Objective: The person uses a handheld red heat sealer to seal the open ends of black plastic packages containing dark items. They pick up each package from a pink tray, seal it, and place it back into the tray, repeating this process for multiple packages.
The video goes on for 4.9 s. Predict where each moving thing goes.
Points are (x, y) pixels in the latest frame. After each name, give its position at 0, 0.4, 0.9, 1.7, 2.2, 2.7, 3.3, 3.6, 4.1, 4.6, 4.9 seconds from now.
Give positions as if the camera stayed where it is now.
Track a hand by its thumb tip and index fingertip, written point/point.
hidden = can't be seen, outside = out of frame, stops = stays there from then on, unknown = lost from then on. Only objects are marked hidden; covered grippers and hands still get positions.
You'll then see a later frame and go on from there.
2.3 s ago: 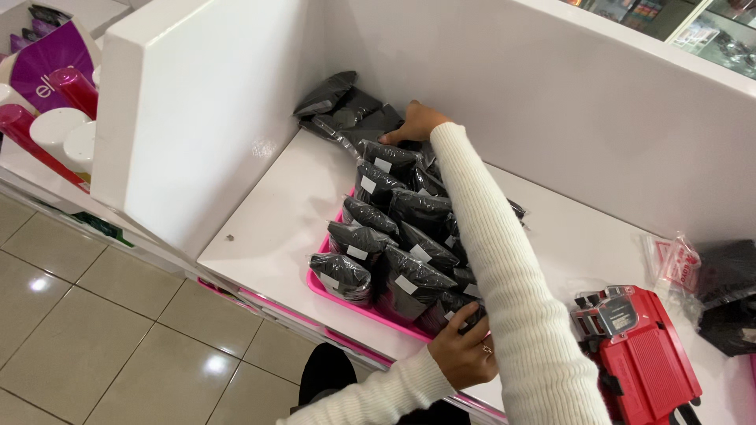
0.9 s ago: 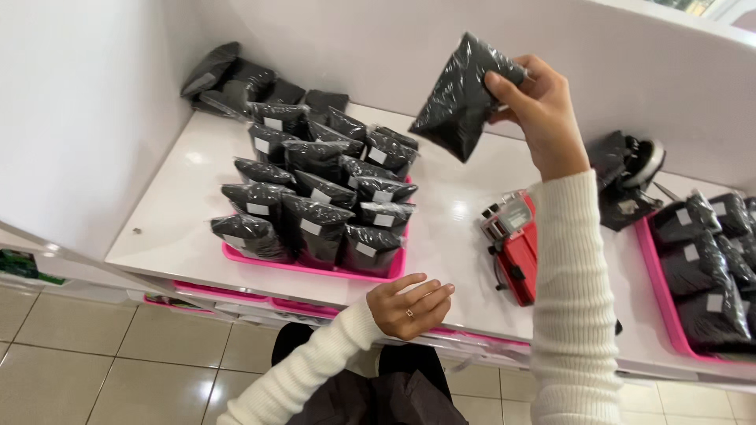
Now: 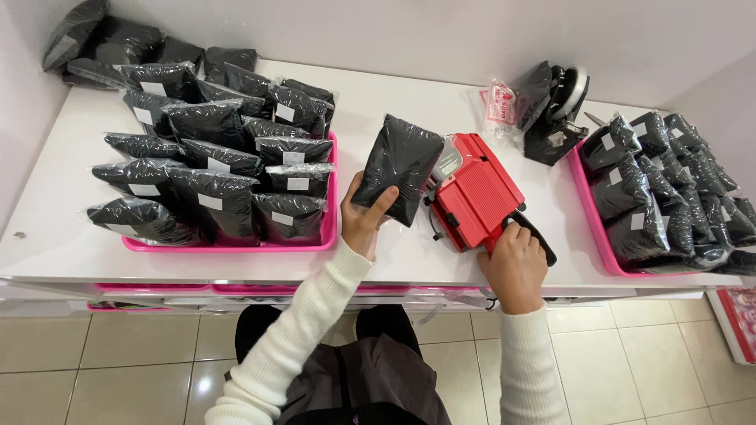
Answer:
red handheld labeling gun: (475, 195) (488, 204) (518, 233) (560, 247) (529, 253) (494, 259) (489, 206) (481, 186) stops
black plastic package: (398, 168) (386, 167) (384, 180) (408, 185) (404, 182) (393, 185) (396, 191) (408, 189) (409, 190) (400, 162) (333, 156)
left hand: (398, 187)/(384, 171) (373, 185)/(375, 177) (368, 203)/(365, 180) (404, 209)/(390, 193) (403, 209)/(393, 198) (393, 211)/(383, 198) (381, 216)/(359, 191) (402, 215)/(383, 192) (393, 210)/(382, 194) (373, 250)/(376, 232) (327, 235)/(332, 233)
right hand: (487, 259)/(510, 239) (498, 275)/(516, 259) (502, 307)/(506, 300) (501, 300)/(494, 314) (489, 305)/(489, 278) (479, 317)/(490, 289) (500, 260)/(518, 248) (480, 244)/(511, 218) (491, 248)/(518, 213) (386, 171)/(416, 159) (323, 178)/(339, 123)

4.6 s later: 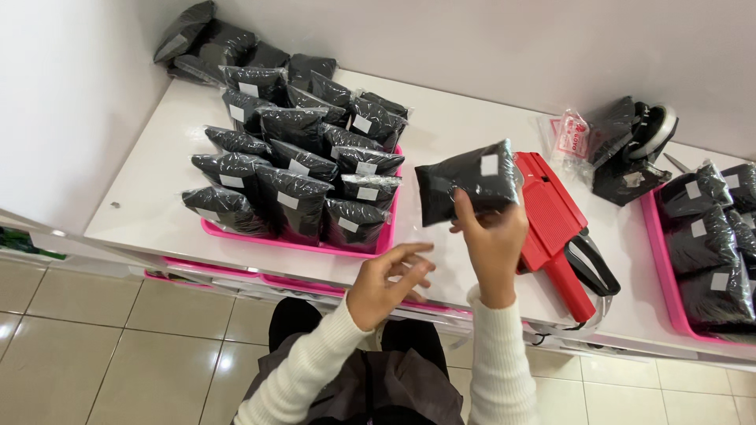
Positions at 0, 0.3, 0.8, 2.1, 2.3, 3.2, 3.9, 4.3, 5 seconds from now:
black plastic package: (469, 184) (404, 170) (398, 184) (404, 194) stops
black plastic package: (311, 68) (311, 68) (311, 68) (311, 68) (311, 68) (311, 68) (314, 70) (325, 59) (483, 127)
left hand: (429, 267)/(433, 249) (387, 246)/(392, 244) (389, 246)/(392, 246) (393, 245)/(394, 244) (393, 245)/(395, 244) (403, 261)/(406, 259) (410, 272)/(410, 263) (407, 267)/(408, 260) (441, 285)/(441, 257)
right hand: (454, 191)/(484, 182) (390, 190)/(415, 139) (403, 192)/(404, 154) (433, 122)/(409, 116) (441, 112)/(414, 107) (321, 75)/(342, 52) (304, 84)/(338, 73) (323, 83)/(341, 67) (478, 159)/(492, 110)

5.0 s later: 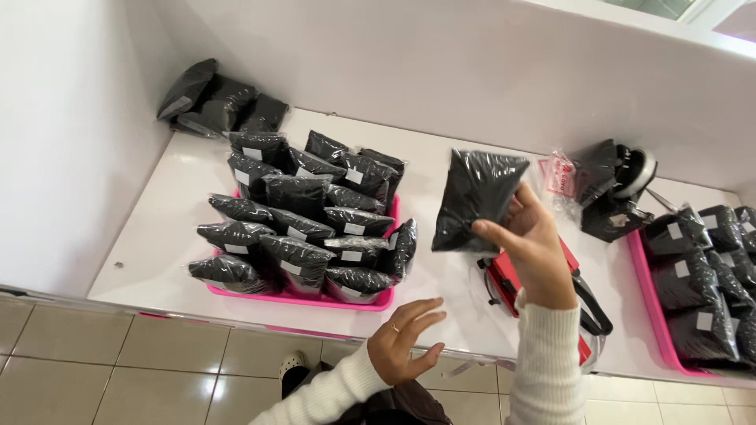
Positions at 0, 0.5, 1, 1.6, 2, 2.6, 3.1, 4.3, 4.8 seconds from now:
red handheld labeling gun: (506, 274) (506, 274) (526, 251) (596, 310) (569, 316) (542, 302) (563, 323) (530, 223) (530, 223)
black plastic package: (477, 201) (464, 276) (454, 267) (463, 266) (458, 252) (448, 255) (456, 248) (489, 264) (459, 190)
left hand: (441, 342)/(441, 315) (446, 301)/(442, 273) (435, 292)/(430, 265) (439, 284)/(439, 268) (439, 273)/(438, 260) (438, 274)/(435, 260) (434, 261)/(423, 244) (456, 285)/(455, 264) (424, 267)/(421, 247)
right hand: (473, 227)/(485, 176) (486, 297)/(498, 267) (535, 313)/(565, 289) (552, 354)/(573, 338) (536, 366)/(538, 365) (535, 354)/(528, 340) (561, 383)/(555, 358) (556, 284)/(555, 246) (461, 191)/(489, 175)

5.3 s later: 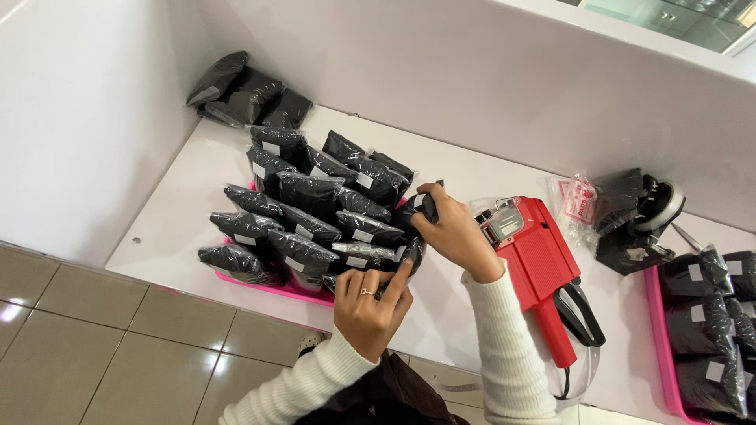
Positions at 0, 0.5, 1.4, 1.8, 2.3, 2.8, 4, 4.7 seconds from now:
black plastic package: (217, 78) (217, 78) (217, 78) (217, 78) (244, 77) (332, 96) (509, 188) (474, 270)
bunch of black plastic packages: (257, 102) (257, 102) (257, 102) (257, 102) (275, 108) (347, 120) (364, 135) (364, 135)
left hand: (392, 273)/(410, 259) (391, 270)/(403, 257) (178, 199)/(184, 182) (237, 130)/(234, 125) (262, 93)/(230, 78) (313, 88)/(320, 107) (454, 363)/(457, 306) (463, 283)/(461, 276)
right hand: (419, 215)/(417, 196) (402, 213)/(409, 184) (339, 161)/(323, 146) (331, 111)/(329, 113) (277, 113)/(293, 93) (349, 125)/(371, 118) (493, 209)/(524, 191) (536, 328)/(563, 315)

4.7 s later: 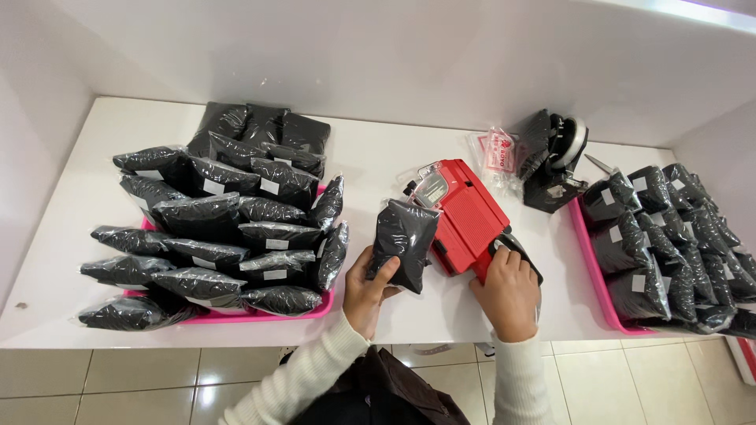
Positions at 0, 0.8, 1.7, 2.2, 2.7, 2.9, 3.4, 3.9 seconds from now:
red handheld labeling gun: (464, 218) (507, 248) (515, 289) (523, 270) (510, 288) (498, 290) (504, 268) (466, 231)
black plastic package: (403, 244) (391, 223) (391, 222) (395, 233) (394, 241) (387, 238) (388, 243) (392, 251)
left hand: (396, 259)/(394, 253) (392, 248)/(388, 245) (387, 250)/(383, 244) (397, 265)/(386, 252) (403, 275)/(388, 253) (398, 268)/(387, 257) (397, 278)/(387, 261) (405, 279)/(395, 266)
right hand: (480, 281)/(500, 262) (485, 301)/(496, 299) (514, 357)/(505, 337) (501, 340)/(505, 346) (495, 351)/(492, 331) (495, 353)/(493, 331) (516, 327)/(533, 321) (475, 286)/(505, 272)

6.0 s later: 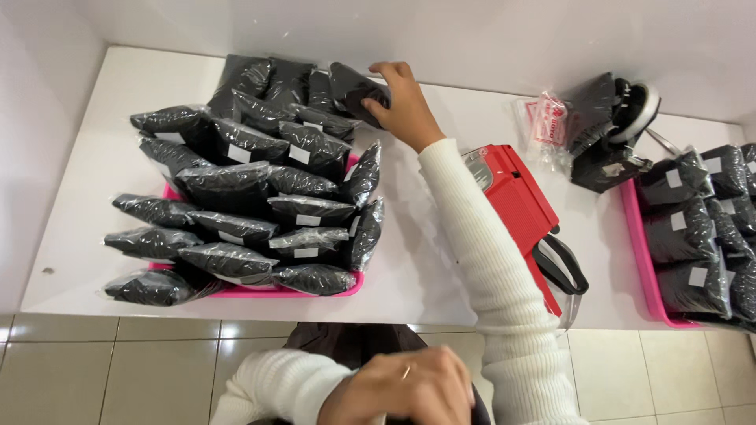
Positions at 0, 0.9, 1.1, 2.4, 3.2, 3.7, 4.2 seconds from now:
red handheld labeling gun: (514, 203) (514, 212) (518, 213) (488, 239) (495, 261) (506, 273) (508, 284)
black plastic package: (359, 93) (374, 102) stops
left hand: outside (447, 264)/(446, 255) (450, 266)/(441, 243) (468, 283)/(460, 253) (461, 298)/(462, 275) (453, 299)/(450, 261) (456, 327)/(474, 266)
right hand: (366, 101)/(369, 69) (513, 287)/(546, 263) (501, 270)/(532, 256) (442, 308)/(449, 277) (492, 284)/(497, 265) (466, 274)/(462, 244) (476, 305)/(473, 271)

